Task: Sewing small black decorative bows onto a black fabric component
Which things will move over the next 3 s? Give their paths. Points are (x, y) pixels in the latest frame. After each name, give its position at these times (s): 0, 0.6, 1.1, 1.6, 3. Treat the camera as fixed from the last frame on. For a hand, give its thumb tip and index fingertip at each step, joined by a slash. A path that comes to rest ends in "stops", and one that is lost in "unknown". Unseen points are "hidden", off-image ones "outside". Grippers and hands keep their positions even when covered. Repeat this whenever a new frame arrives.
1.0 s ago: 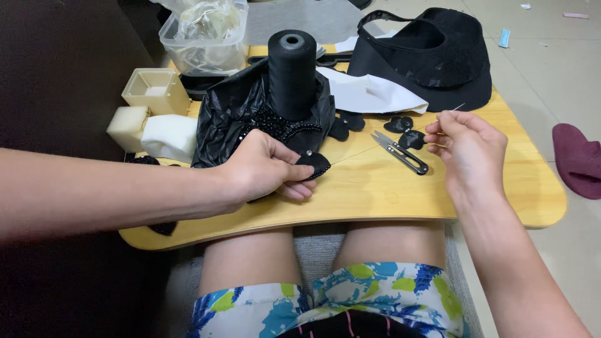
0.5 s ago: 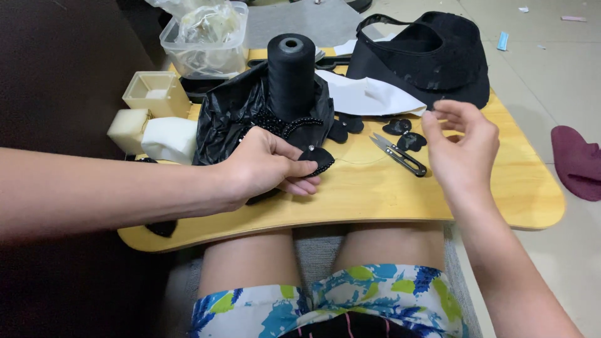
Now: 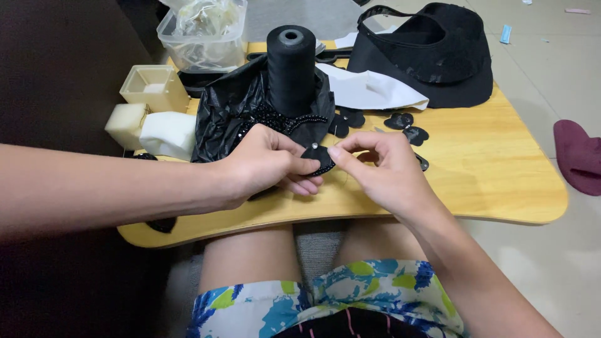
threaded sewing needle: (334, 143) (332, 141) (428, 105) (451, 108) (454, 113)
right hand: (335, 153)/(329, 153) (329, 153)/(324, 156) (429, 107)/(423, 110) (448, 116)/(456, 116) (452, 116)/(466, 129)

